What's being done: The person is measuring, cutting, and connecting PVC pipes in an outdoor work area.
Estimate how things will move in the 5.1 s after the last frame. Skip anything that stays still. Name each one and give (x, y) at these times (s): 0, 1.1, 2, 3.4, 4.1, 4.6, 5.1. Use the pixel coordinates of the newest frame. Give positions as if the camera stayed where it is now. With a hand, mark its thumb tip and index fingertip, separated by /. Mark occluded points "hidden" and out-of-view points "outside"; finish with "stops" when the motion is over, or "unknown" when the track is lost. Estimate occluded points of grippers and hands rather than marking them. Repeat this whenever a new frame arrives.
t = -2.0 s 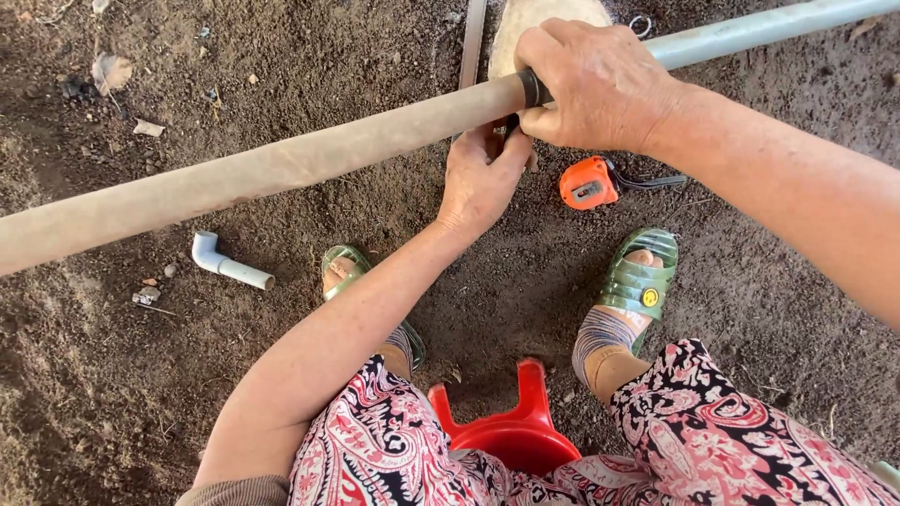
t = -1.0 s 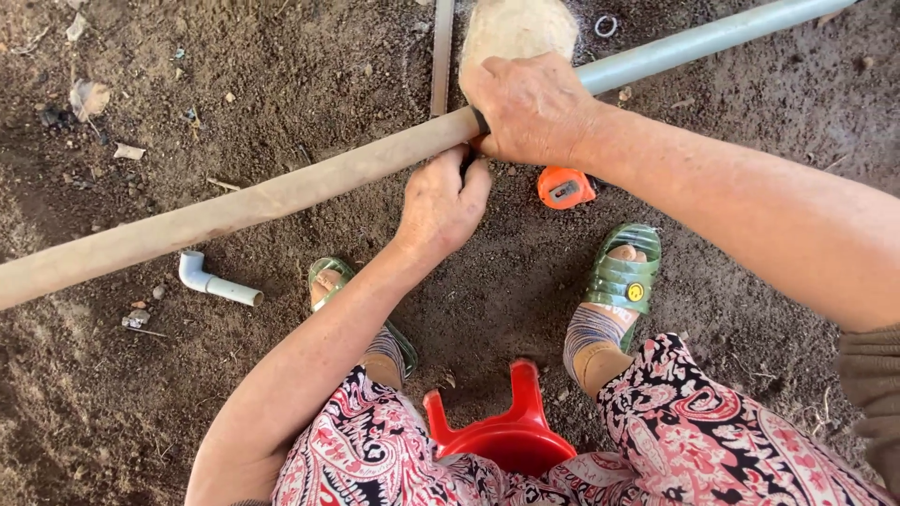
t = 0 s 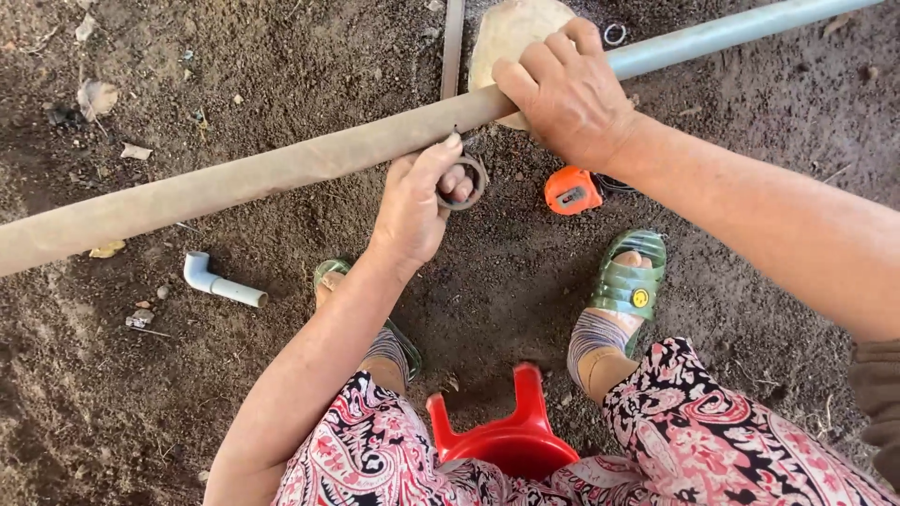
long jointed PVC pipe with brownish ends: (475, 108) (498, 139) (568, 131) (631, 139) (480, 230) (514, 385) (583, 335)
short dark pipe ring: (460, 183) (459, 194) (448, 247) (483, 301) stops
left hand: (458, 139)/(457, 158) (427, 169)/(468, 175) (465, 237)/(464, 225) (382, 279)/(346, 257) (121, 475)/(65, 446) outside/(138, 496) outside
right hand: (489, 102)/(517, 79) (500, 190)/(490, 172) (712, 88)/(712, 100) (768, 56)/(774, 72) outside outside outside

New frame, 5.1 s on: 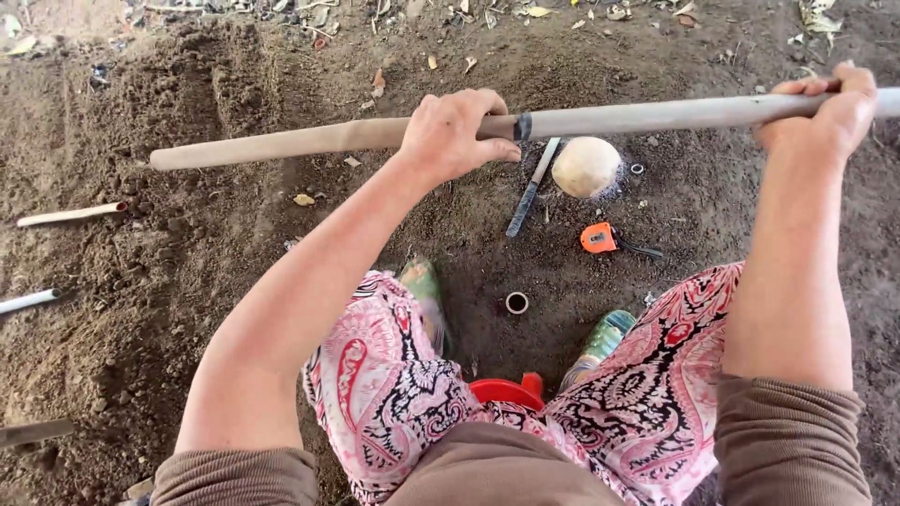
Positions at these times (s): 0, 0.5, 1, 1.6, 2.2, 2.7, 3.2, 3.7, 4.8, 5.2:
long jointed PVC pipe with brownish ends: (591, 121) (615, 128) (652, 107) (655, 113) (652, 117) (627, 141) (618, 161) (636, 123) (565, 71) (571, 84)
left hand: (522, 156)/(503, 121) (548, 142)/(542, 135) (555, 87)/(560, 79) (565, 118)/(561, 115) (556, 116)/(557, 118) (563, 132)/(560, 136) (584, 136)/(581, 128) (560, 157)/(545, 132) (508, 88)/(501, 76) (486, 105)/(476, 91)
right hand: (835, 64)/(842, 80) (861, 49)/(862, 69) (843, 79)/(849, 94) (846, 74)/(851, 85) (844, 72)/(850, 84) (849, 75)/(858, 102) (752, 32)/(766, 48) (840, 65)/(845, 81) (733, 20)/(711, 33) (781, 41)/(771, 52)

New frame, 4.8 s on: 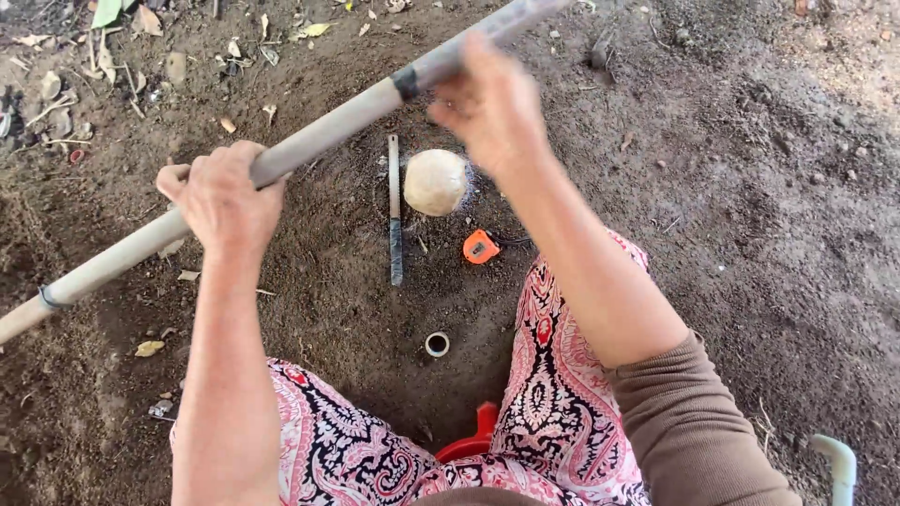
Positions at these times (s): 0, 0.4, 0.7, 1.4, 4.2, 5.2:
long jointed PVC pipe with brownish ends: (337, 126) (347, 146) (332, 162) (352, 182) (188, 303) (266, 262)
left hand: (284, 170)/(267, 163) (269, 198)/(247, 190) (300, 203)/(269, 198) (346, 209)/(319, 205) (373, 226)/(345, 174) (390, 204)/(371, 183)
right hand: (465, 36)/(454, 52) (526, 34)/(524, 44) (468, 54)/(468, 69) (502, 55)/(506, 55) (507, 98)/(507, 91) (557, 34)/(562, 38)

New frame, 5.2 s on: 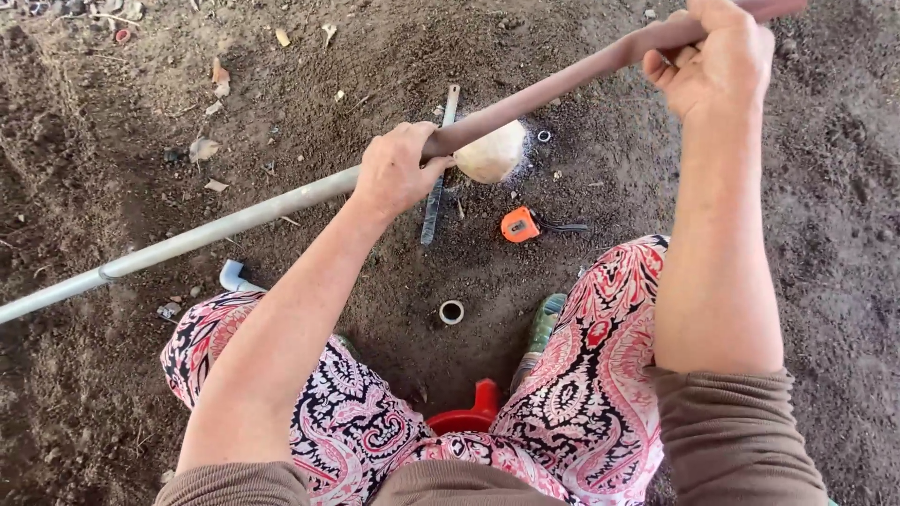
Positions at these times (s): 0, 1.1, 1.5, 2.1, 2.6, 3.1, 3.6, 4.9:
long jointed PVC pipe with brownish ends: (316, 191) (291, 194) (295, 187) (271, 196) (268, 198) (259, 197) (254, 202) (241, 207)
left hand: (450, 159)/(435, 133) (442, 138)/(424, 143) (433, 142)/(415, 142) (421, 150)/(416, 147) (415, 150)/(410, 153) (402, 149)/(396, 151) (397, 159)/(393, 161) (392, 156)/(388, 159)
right hand: (685, 10)/(688, 16) (443, 131)/(432, 123) (505, 74)/(508, 61) (639, 40)/(638, 23) (614, 5)/(624, 6) (634, 8)/outside (601, 30)/outside (474, 92)/(471, 74)

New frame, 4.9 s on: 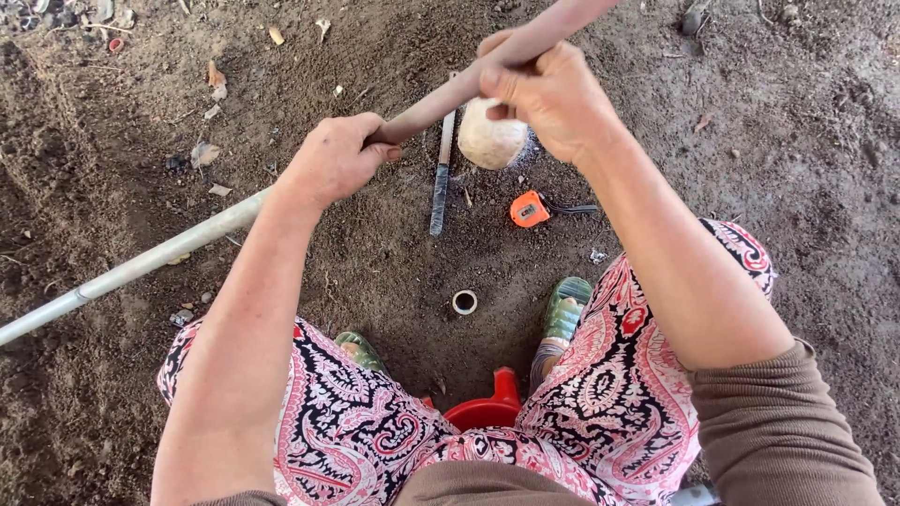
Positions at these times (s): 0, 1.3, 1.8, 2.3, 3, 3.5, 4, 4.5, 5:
long jointed PVC pipe with brownish ends: (246, 212) (236, 263) (226, 286) (247, 284) (252, 257) (259, 256) (262, 251) (266, 248) (269, 249)
orange tape measure: (529, 209) (529, 209) (529, 209) (529, 209) (529, 209) (529, 209) (529, 209) (515, 197) (509, 157)
left hand: (397, 150)/(393, 154) (430, 213)/(418, 207) (305, 237)/(315, 237) (482, 213)/(467, 191) (439, 201)/(427, 181) (425, 194)/(424, 175) (434, 184)/(419, 165) (421, 189)/(414, 171) (422, 182)/(415, 172)

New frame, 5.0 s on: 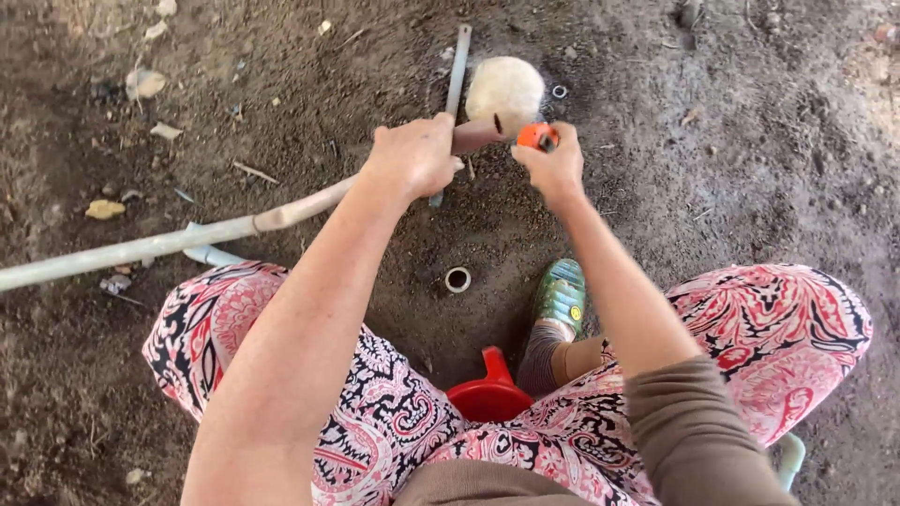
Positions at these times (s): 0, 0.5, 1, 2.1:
long jointed PVC pipe with brownish ends: (253, 225) (128, 261) stops
orange tape measure: (537, 138) (626, 89) (538, 139) (531, 212)
left hand: (458, 161)/(448, 147) (506, 117)/(479, 89) (573, 158)/(553, 88) (535, 166)/(515, 163)
right hand: (515, 151)/(552, 128) (681, 70)/(634, 82) (581, 105)/(540, 150) (653, 76)/(660, 47)

